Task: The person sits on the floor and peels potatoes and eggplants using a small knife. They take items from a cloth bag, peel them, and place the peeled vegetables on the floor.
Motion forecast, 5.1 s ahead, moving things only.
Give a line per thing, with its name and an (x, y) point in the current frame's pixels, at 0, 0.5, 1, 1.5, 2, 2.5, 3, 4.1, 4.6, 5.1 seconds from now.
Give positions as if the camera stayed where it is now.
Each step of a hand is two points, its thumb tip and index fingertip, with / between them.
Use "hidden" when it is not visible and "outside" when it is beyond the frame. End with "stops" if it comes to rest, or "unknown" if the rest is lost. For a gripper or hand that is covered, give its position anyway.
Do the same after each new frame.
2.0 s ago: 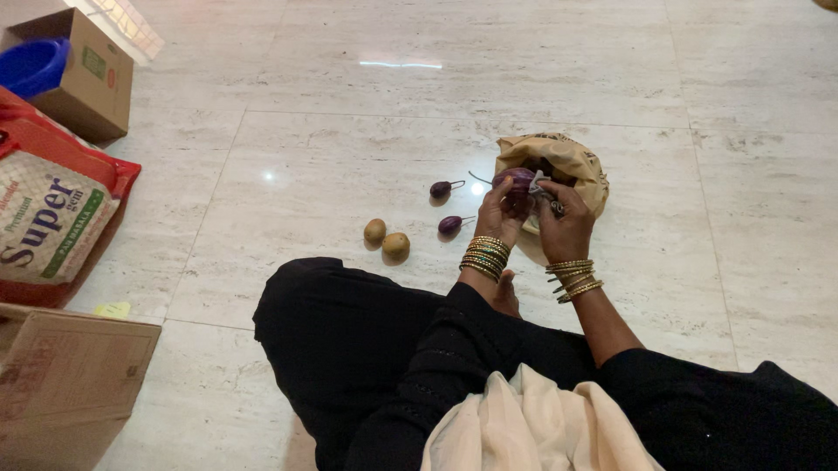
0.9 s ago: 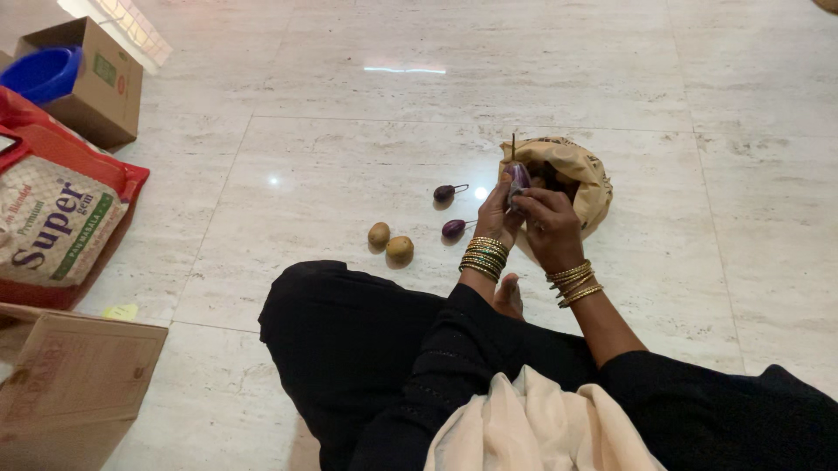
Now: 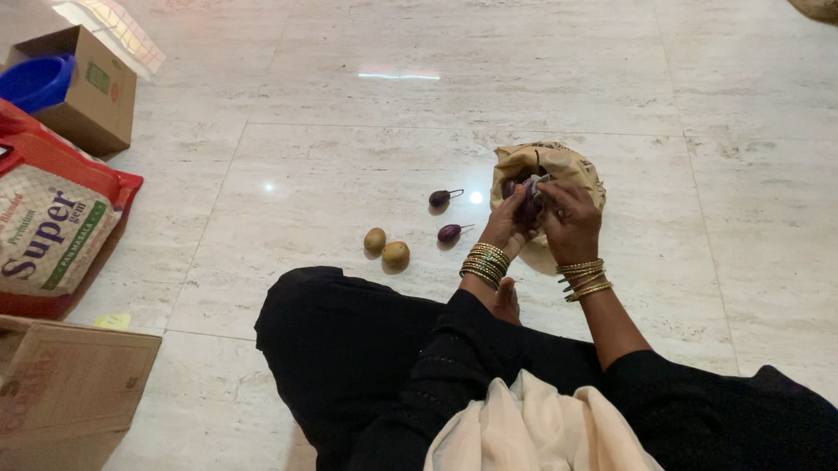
small grey cloth: (534, 190) (531, 188) (521, 196) (514, 199) (511, 201) (515, 198) (494, 219) (529, 175) (463, 179) (450, 184)
striped purple eggplant: (522, 201) (521, 204) (515, 192) (511, 188) (511, 188) (466, 209) (442, 215) (404, 227) stops
dark purple eggplant: hidden hidden hidden hidden hidden hidden hidden (506, 190) (455, 198) (446, 188)
left hand: (518, 186)/(531, 190) (513, 187)/(526, 196) (503, 184)/(516, 187) (496, 182)/(514, 182) (495, 182)/(514, 184) (471, 199)/(460, 207) (455, 223)/(430, 216) (498, 173)/(499, 174) (441, 193)/(448, 184) (437, 189)/(446, 178)
right hand: (548, 208)/(539, 185) (546, 207)/(536, 186) (532, 212)/(523, 193) (529, 218)/(518, 198) (526, 220)/(515, 201) (519, 199)/(512, 189) (496, 220)/(492, 209) (530, 177)/(531, 164) (469, 179)/(459, 166) (464, 199)/(451, 185)

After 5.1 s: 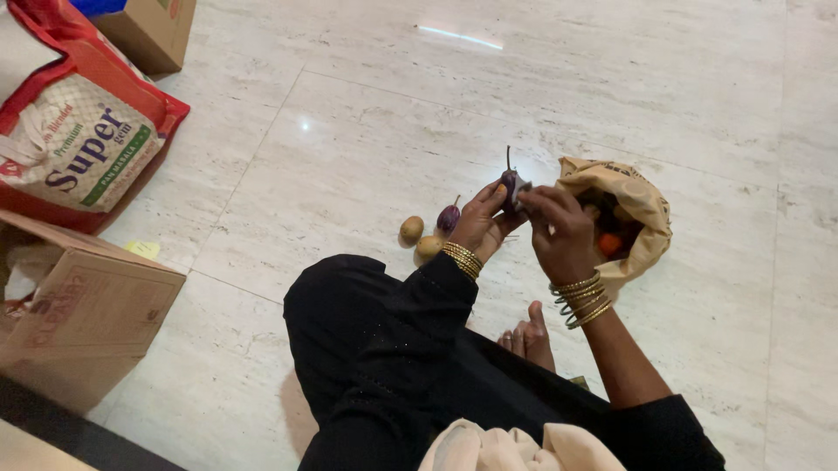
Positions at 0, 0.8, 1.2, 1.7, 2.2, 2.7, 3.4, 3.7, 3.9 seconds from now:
dark purple eggplant: (511, 188) (522, 197) (511, 184) (510, 184) (509, 189) (517, 199) (516, 198) (520, 204) (510, 190)
left hand: (501, 189)/(513, 177) (513, 196)/(518, 193) (501, 184)/(509, 183) (495, 187)/(501, 185) (493, 190)/(498, 190) (504, 193)/(516, 199) (506, 195)/(511, 190) (516, 204)/(517, 190) (495, 189)/(507, 182)
right hand: (533, 211)/(523, 194) (544, 201)/(538, 184) (529, 212)/(519, 197) (523, 216)/(515, 202) (523, 216)/(515, 203) (538, 210)/(530, 194) (537, 212)/(530, 194) (536, 210)/(526, 195) (521, 220)/(510, 204)

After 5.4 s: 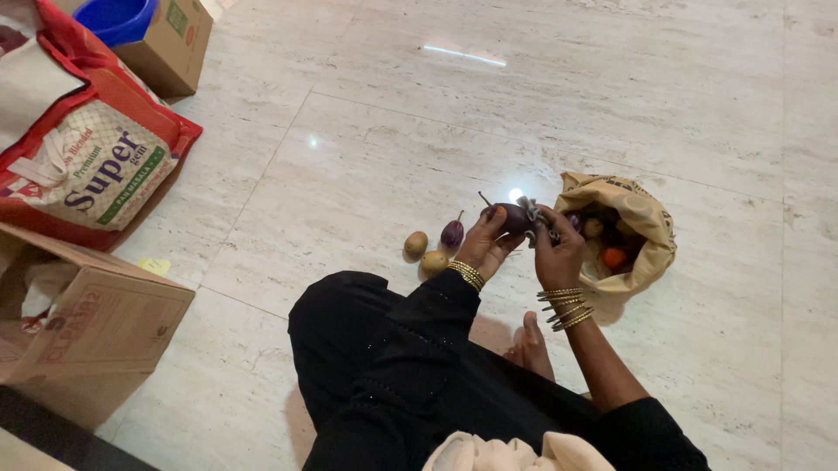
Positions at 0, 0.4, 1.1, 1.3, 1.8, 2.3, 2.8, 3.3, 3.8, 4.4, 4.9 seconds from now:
small grey cloth: (536, 216) (524, 229) (529, 251) (524, 254) (508, 249) (525, 248) (598, 248) (615, 208) (616, 200) (527, 222) (517, 229)
striped purple eggplant: (452, 234) (452, 234) (452, 234) (452, 234) (481, 230) (481, 221) (474, 224) stops
dark purple eggplant: (511, 218) (493, 212) (490, 231) (495, 231) (501, 228) (502, 217) stops
plump purple eggplant with curved stem: (574, 222) (574, 222) (574, 222) (574, 222) (574, 222) (574, 222) (577, 228) (581, 233) (534, 213) (512, 225) (505, 224)
left hand: (499, 210)/(506, 206) (487, 201)/(489, 201) (498, 243)/(486, 227) (501, 243)/(491, 226) (496, 242)/(479, 212) (493, 238)/(486, 201) (577, 227)/(589, 216) (581, 245)/(576, 227) (531, 200)/(535, 209) (504, 209)/(519, 201) (498, 200)/(513, 203)
right hand: (537, 223)/(537, 206) (523, 230)/(521, 215) (529, 254)/(526, 242) (524, 256)/(521, 245) (508, 261)/(513, 225) (520, 250)/(527, 226) (604, 243)/(607, 225) (624, 206)/(619, 193) (618, 198)/(615, 184) (533, 233)/(528, 209) (528, 242)/(518, 220)

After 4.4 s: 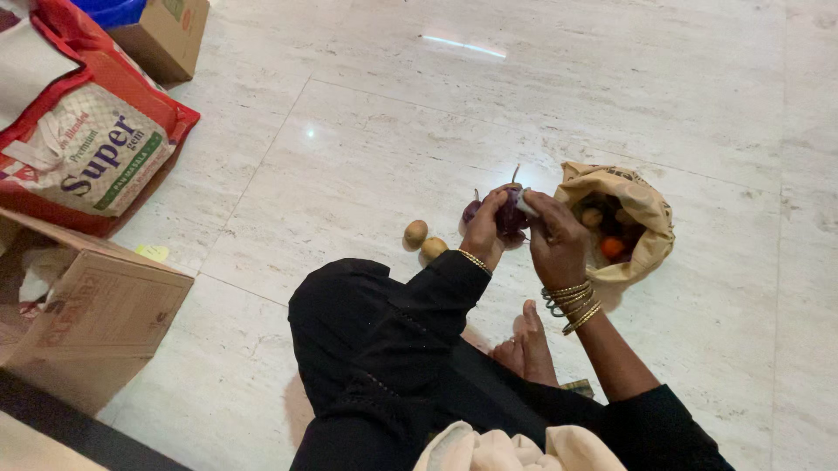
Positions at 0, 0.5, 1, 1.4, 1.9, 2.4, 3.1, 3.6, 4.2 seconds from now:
small grey cloth: (526, 204) (516, 212) (511, 214) (523, 206) (536, 205) (521, 211) (524, 204) (517, 204) (514, 210)
right hand: (532, 216)/(527, 191) (526, 225)/(516, 203) (519, 225)/(508, 213) (533, 222)/(523, 199) (545, 215)/(539, 191) (530, 228)/(520, 205) (537, 220)/(531, 196) (529, 223)/(522, 202) (526, 226)/(517, 205)

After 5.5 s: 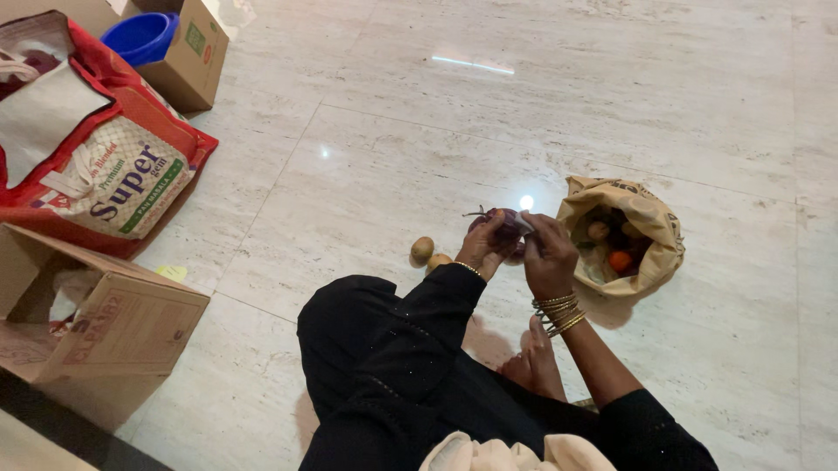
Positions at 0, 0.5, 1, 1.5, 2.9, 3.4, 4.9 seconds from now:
small grey cloth: (521, 222) (521, 231) (510, 226) (517, 223) (507, 232) (527, 220) (545, 223)
plump purple eggplant with curved stem: (505, 225) (501, 219) (500, 215) (506, 223) (503, 213) (514, 220) (494, 248)
left hand: (498, 214)/(507, 215) (495, 210)/(499, 209) (494, 210)/(503, 209) (502, 214)/(510, 210) (490, 205)/(501, 207) (505, 214)/(515, 216) (505, 251)/(486, 240)
right hand: (532, 235)/(526, 213) (530, 239)/(524, 218) (518, 244)/(510, 226) (526, 240)/(516, 221) (515, 249)/(505, 230) (533, 236)/(528, 215) (548, 227)/(544, 214)

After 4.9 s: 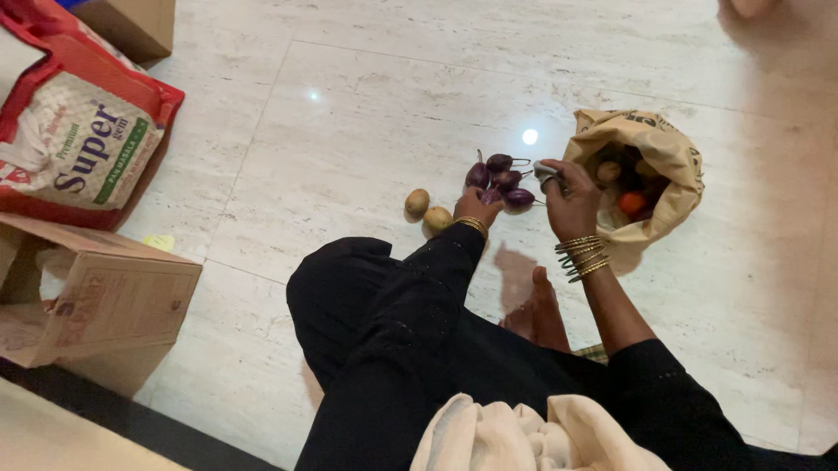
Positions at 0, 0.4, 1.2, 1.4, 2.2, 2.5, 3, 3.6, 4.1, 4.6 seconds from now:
small grey cloth: (545, 173) (549, 178) (632, 170) (622, 151) (594, 158) (601, 182) (639, 199) (642, 199) (623, 199) (630, 201)
small pale onion: (608, 171) (608, 171) hidden hidden (582, 163) (592, 167) (610, 188) stops
left hand: (501, 203)/(481, 191) (520, 202)/(496, 178) (610, 182)/(604, 157) (608, 164)/(599, 160) (569, 160)/(576, 147) (585, 167)/(597, 156) (602, 189)/(614, 172) (600, 176)/(611, 170) (598, 176)/(605, 169) (603, 179)/(614, 176)
right hand: (547, 177)/(543, 163) (556, 183)/(548, 168) (632, 169)/(631, 158) (629, 154)/(626, 139) (606, 167)/(592, 147) (615, 206)/(604, 181) (650, 214)/(642, 187) (654, 214)/(646, 188) (633, 218)/(626, 196) (641, 215)/(634, 190)

